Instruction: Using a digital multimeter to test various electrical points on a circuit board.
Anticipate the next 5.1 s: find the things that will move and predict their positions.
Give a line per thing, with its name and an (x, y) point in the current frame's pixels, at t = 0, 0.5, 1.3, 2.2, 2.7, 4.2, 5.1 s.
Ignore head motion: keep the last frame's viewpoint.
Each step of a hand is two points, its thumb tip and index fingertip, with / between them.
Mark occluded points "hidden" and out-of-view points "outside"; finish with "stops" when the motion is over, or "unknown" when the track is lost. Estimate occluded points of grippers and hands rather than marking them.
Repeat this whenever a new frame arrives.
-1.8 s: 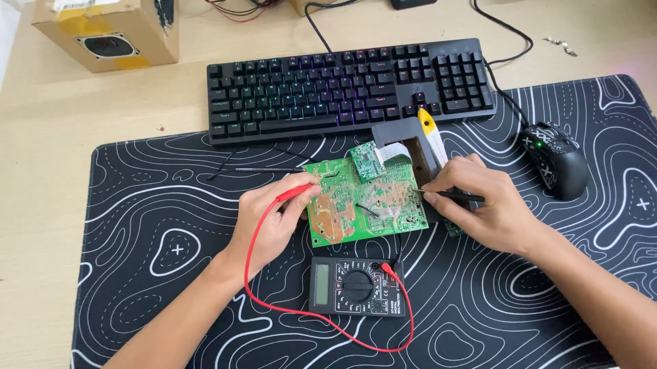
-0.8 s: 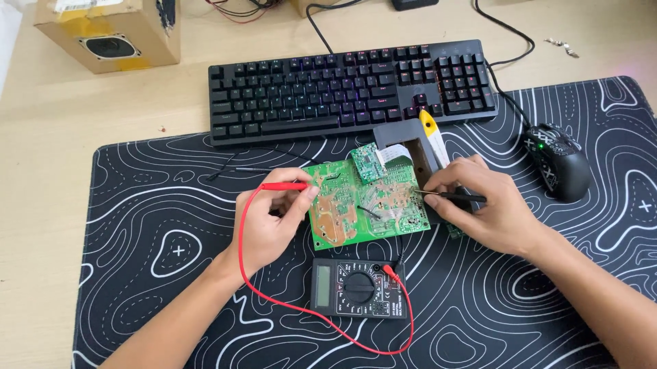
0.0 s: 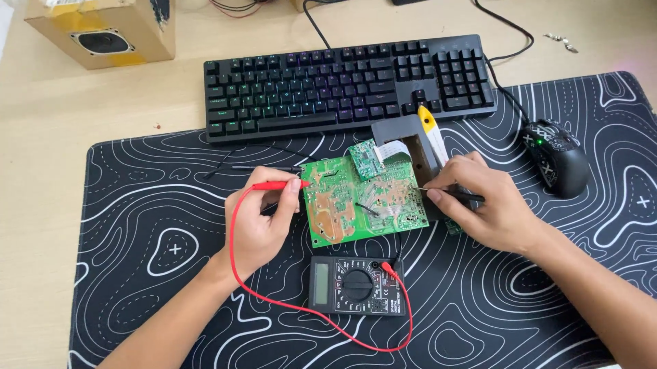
thin black-handled metal-tipped tool: (458, 195) (458, 194) (460, 195) (487, 179) (546, 124) (484, 161) (462, 187)
left hand: (295, 184)/(298, 180) (303, 189)/(300, 185) (303, 189)/(298, 183) (302, 190)/(297, 184) (301, 191)/(297, 185) (306, 189)/(308, 195) (308, 190)/(307, 183)
right hand: (431, 193)/(425, 192) (432, 193)/(426, 191) (432, 193)/(425, 191) (462, 176)/(456, 172) (522, 120)/(530, 118) (466, 160)/(463, 156) (451, 184)/(445, 184)

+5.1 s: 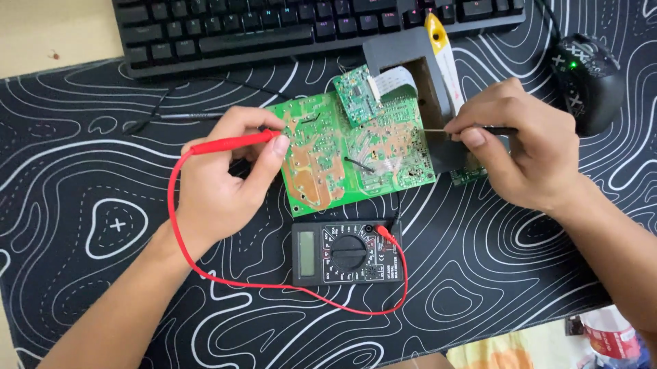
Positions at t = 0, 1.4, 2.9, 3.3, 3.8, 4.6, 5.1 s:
red multimeter probe: (234, 142) (239, 139) (239, 127) (243, 144) (247, 146) (246, 140) (249, 140)
thin black-handled metal-tipped tool: (483, 130) (475, 104) (478, 108) (483, 106) (485, 102) (486, 106) (481, 102)
left hand: (281, 141)/(279, 132) (279, 146)/(280, 140) (288, 133)/(297, 126) (313, 225)/(299, 125) (317, 228)/(300, 125) (318, 224)/(300, 131) (316, 222)/(303, 126)
right hand: (469, 126)/(458, 126) (452, 108)/(441, 106) (478, 100)/(460, 96) (478, 100)/(459, 96) (484, 92)/(462, 88) (484, 97)/(468, 103) (467, 96)/(459, 104)

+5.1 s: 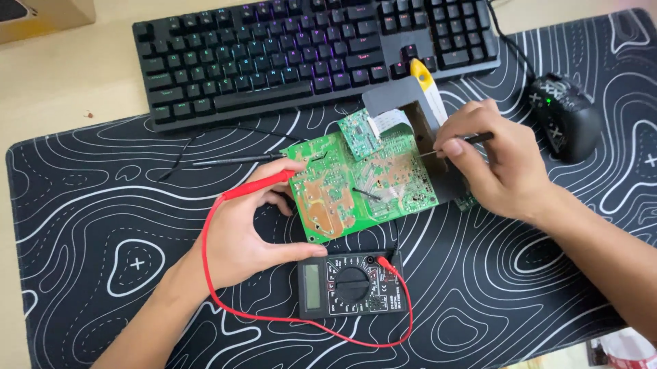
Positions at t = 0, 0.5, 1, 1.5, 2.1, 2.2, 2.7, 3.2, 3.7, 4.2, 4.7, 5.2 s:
thin black-handled metal-tipped tool: (464, 142) (435, 112) (448, 140) (428, 188) (458, 149) (460, 150) (460, 153) (456, 159) (461, 162) (461, 162) (460, 161) (431, 166)
right hand: (451, 139)/(445, 144) (419, 132)/(422, 125) (425, 156)/(432, 148) (409, 189)/(426, 179) (444, 169)/(434, 160) (448, 170)/(433, 159) (449, 174)/(434, 161) (443, 179)/(431, 168) (451, 178)/(443, 167) (446, 180)/(441, 170) (444, 176)/(444, 170) (441, 144)/(470, 162)

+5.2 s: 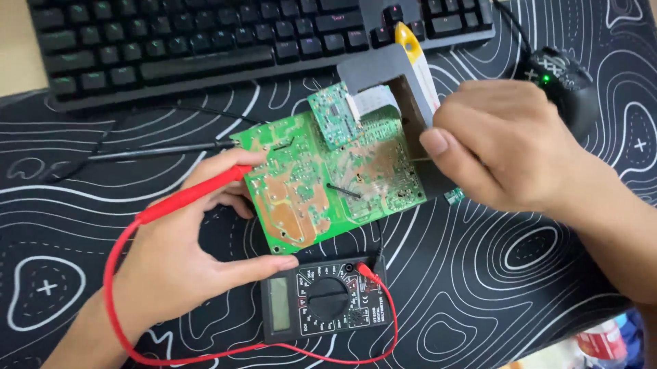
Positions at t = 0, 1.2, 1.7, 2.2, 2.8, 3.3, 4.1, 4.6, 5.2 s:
red multimeter probe: (193, 194) (194, 189) (202, 180) (194, 175) (210, 220) (207, 219) (226, 229) (226, 229) (209, 212)
thin black-handled metal-tipped tool: (423, 158) (454, 134) (430, 123) stops
left hand: (291, 270)/(261, 158) (291, 270)/(261, 159) (261, 217)/(261, 163) (226, 186)/(239, 167) (251, 215)/(262, 208) (249, 208)/(262, 195) (265, 219)/(275, 203) (264, 218)/(271, 198) (245, 199)/(254, 180)
right hand: (437, 130)/(468, 152) (445, 139)/(465, 139) (428, 143)/(417, 117) (430, 184)/(419, 143) (420, 214)/(405, 130) stops

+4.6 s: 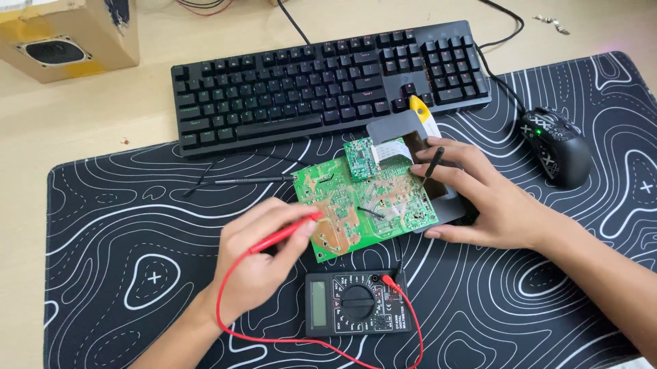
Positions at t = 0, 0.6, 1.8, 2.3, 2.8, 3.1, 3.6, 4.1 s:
red multimeter probe: (285, 233) (275, 221) (285, 236) (289, 240) (275, 228) (266, 218) (259, 219) (261, 210)
left hand: (312, 226)/(317, 213) (299, 214)/(305, 201) (310, 227)/(318, 215) (312, 231)/(320, 220) (301, 219)/(308, 211) (290, 206)/(297, 201) (283, 205)/(291, 202) (284, 201)/(293, 197)
right hand: (430, 236)/(415, 171) (429, 238)/(416, 170) (429, 238)/(416, 173) (545, 107)/(544, 74) (499, 143)/(495, 111) (444, 217)/(423, 153) (444, 224)/(420, 161) (443, 224)/(422, 164)

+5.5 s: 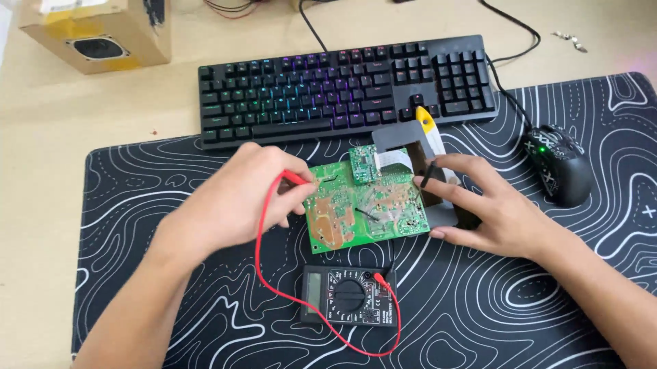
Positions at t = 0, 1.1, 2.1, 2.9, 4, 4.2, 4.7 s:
red multimeter probe: (299, 180) (295, 175) (292, 172) (300, 188) (333, 226) (319, 209) (282, 169)
left hand: (314, 189)/(311, 203) (314, 185)/(305, 207) (315, 186)/(300, 209) (315, 194)/(298, 208) (289, 218)/(310, 215) (303, 207)/(305, 210) (312, 185)/(310, 199)

